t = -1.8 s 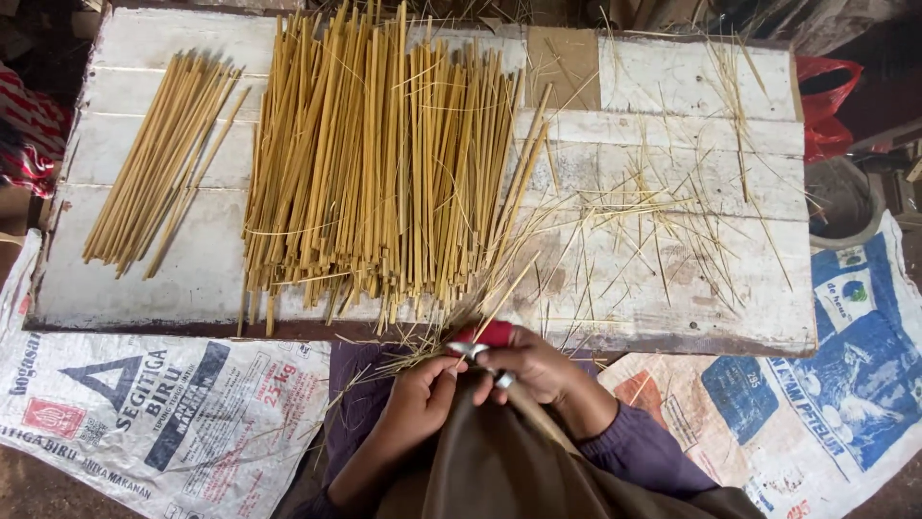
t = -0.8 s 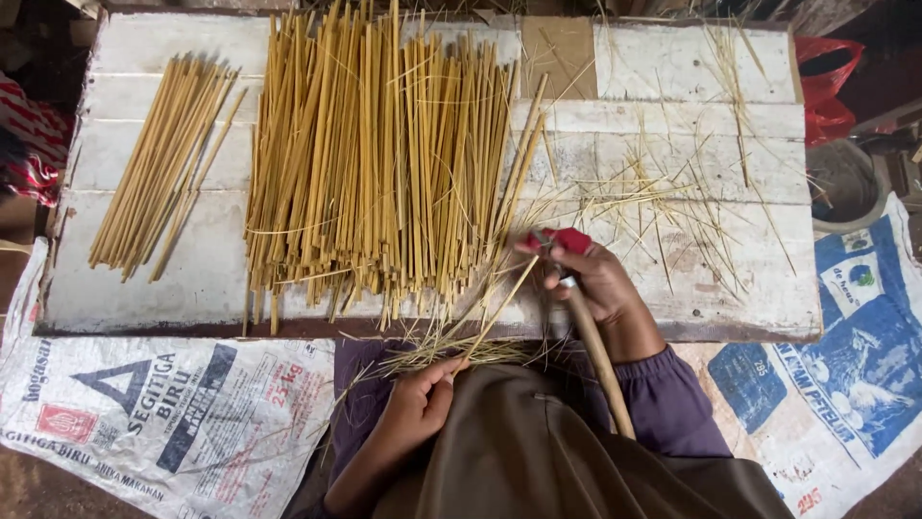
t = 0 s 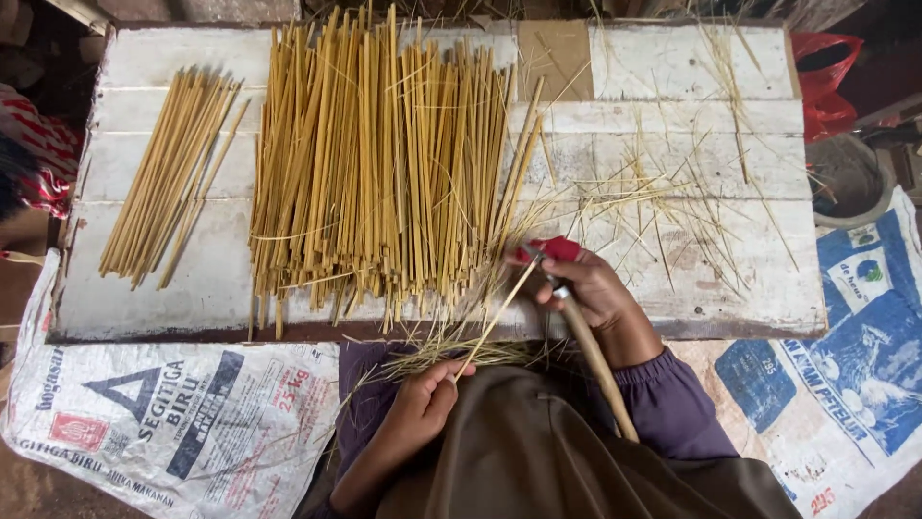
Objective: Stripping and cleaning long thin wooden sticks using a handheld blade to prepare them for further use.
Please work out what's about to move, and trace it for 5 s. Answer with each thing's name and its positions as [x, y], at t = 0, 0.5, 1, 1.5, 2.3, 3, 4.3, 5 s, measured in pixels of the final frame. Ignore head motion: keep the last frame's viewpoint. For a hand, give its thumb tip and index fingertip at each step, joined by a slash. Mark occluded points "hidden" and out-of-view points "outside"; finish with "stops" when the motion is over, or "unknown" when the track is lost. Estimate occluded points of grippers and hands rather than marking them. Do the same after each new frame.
wooden-handled knife: [581, 332] [572, 349] [518, 384] [528, 367] [537, 364] [561, 372] [548, 357] [574, 342]
thin bamboo stick: [496, 319] [492, 309] [449, 350] [428, 368] [403, 395] [370, 409] [498, 296] [492, 309]
left hand: [452, 381]/[475, 371] [452, 367]/[478, 363] [449, 361]/[455, 360] [446, 355]/[448, 359] [448, 357]/[450, 354] [394, 379]/[397, 377] [440, 364]/[445, 363] [434, 379]/[435, 375]
right hand: [543, 265]/[520, 253] [531, 279]/[499, 244] [470, 342]/[447, 321] [489, 323]/[474, 304] [499, 321]/[494, 318] [540, 309]/[500, 285] [507, 300]/[497, 293] [532, 284]/[523, 278]

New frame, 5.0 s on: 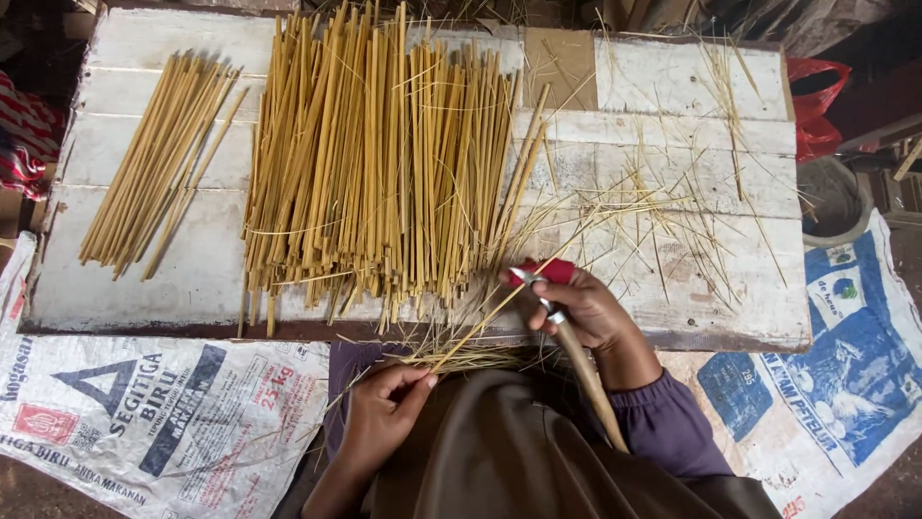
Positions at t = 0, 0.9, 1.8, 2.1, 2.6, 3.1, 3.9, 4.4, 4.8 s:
wooden-handled knife: [573, 350] [526, 381] [528, 357] [560, 332] [500, 382] [552, 355] [446, 285] [478, 316] [510, 335]
thin bamboo stick: [491, 314] [485, 304] [481, 293] [476, 307] [474, 299] [442, 342] [217, 178] hidden hidden
left hand: [431, 383]/[431, 379] [438, 370]/[442, 365] [425, 363]/[430, 360] [406, 379]/[407, 354] [426, 359]/[434, 355] [418, 371]/[423, 359] [213, 240]/[204, 230] [172, 187]/[117, 180] [90, 214]/[31, 223]
right hand: [534, 290]/[524, 284] [483, 330]/[459, 295] [486, 309]/[463, 286] [528, 270]/[515, 258] [455, 341]/[437, 322] [513, 290]/[491, 256] [386, 212]/[366, 194] [441, 257]/[419, 236] [475, 279]/[452, 258]

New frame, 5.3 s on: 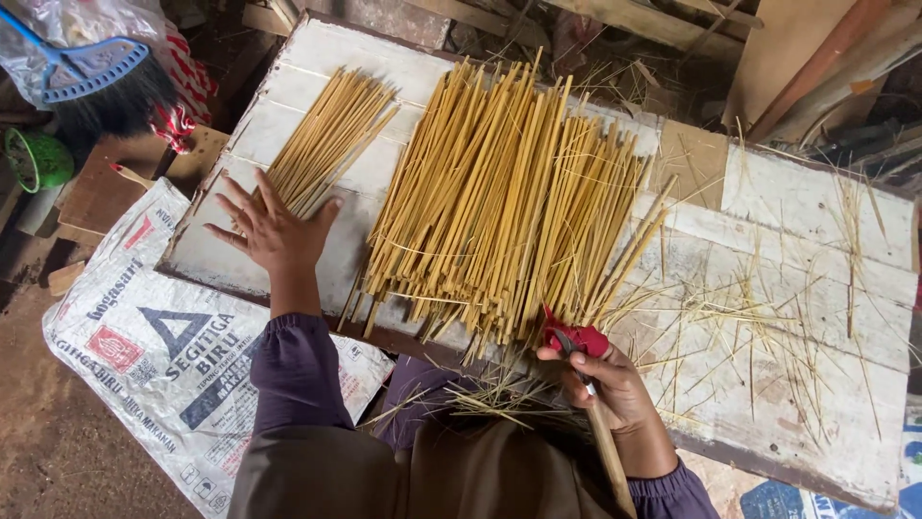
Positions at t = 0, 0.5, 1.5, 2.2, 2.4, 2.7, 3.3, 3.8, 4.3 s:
wooden-handled knife: [601, 425] [619, 446] [721, 474] [640, 474] [730, 460] [611, 473] [679, 457] [698, 457] [692, 457]
thin bamboo stick: [627, 265] [627, 265] [692, 390] [651, 368] [641, 380] [646, 367] [634, 373] [622, 387] [624, 378]
left hand: [341, 201]/[253, 168] [364, 207]/[303, 176] [588, 396]/[601, 389] [567, 416]/[570, 401] [557, 421]/[559, 411] [564, 412]/[570, 407] [556, 423]/[562, 417] [544, 434]/[554, 438] [550, 428]/[551, 419]
right hand: [575, 363]/[578, 350] [602, 391]/[580, 369] [718, 388]/[707, 383] [611, 402]/[597, 391] [714, 362]/[718, 373] [586, 415]/[565, 379] [658, 377]/[639, 353] [680, 372]/[659, 349] [673, 375]/[645, 347]

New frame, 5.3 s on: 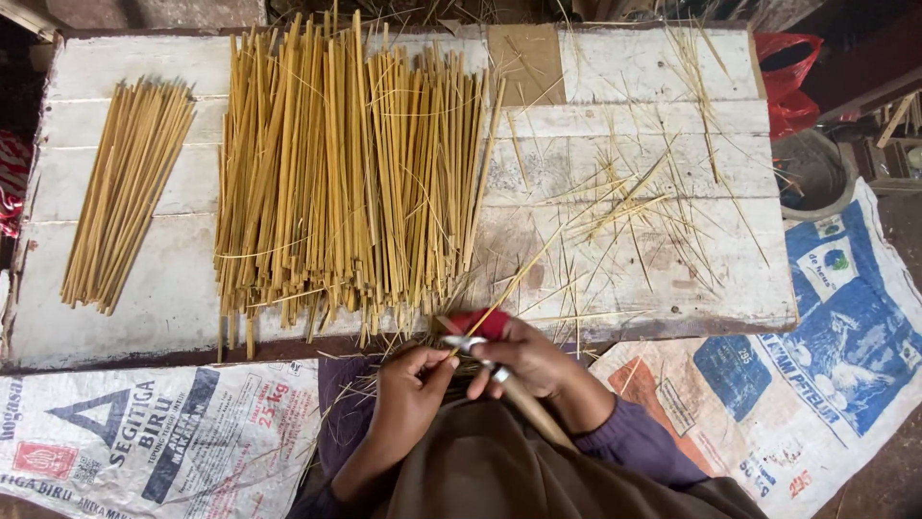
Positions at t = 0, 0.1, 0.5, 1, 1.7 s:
wooden-handled knife: [517, 394] [528, 378] [528, 377] [606, 322] [512, 376]
left hand: [452, 363]/[452, 361] [449, 361]/[448, 359] [448, 357]/[448, 353] [432, 363]/[434, 359] [438, 340]/[435, 332]
right hand: [474, 352]/[451, 322] [482, 332]/[462, 316] [492, 325]/[470, 300] [581, 244]/[563, 214] [466, 332]/[448, 315]

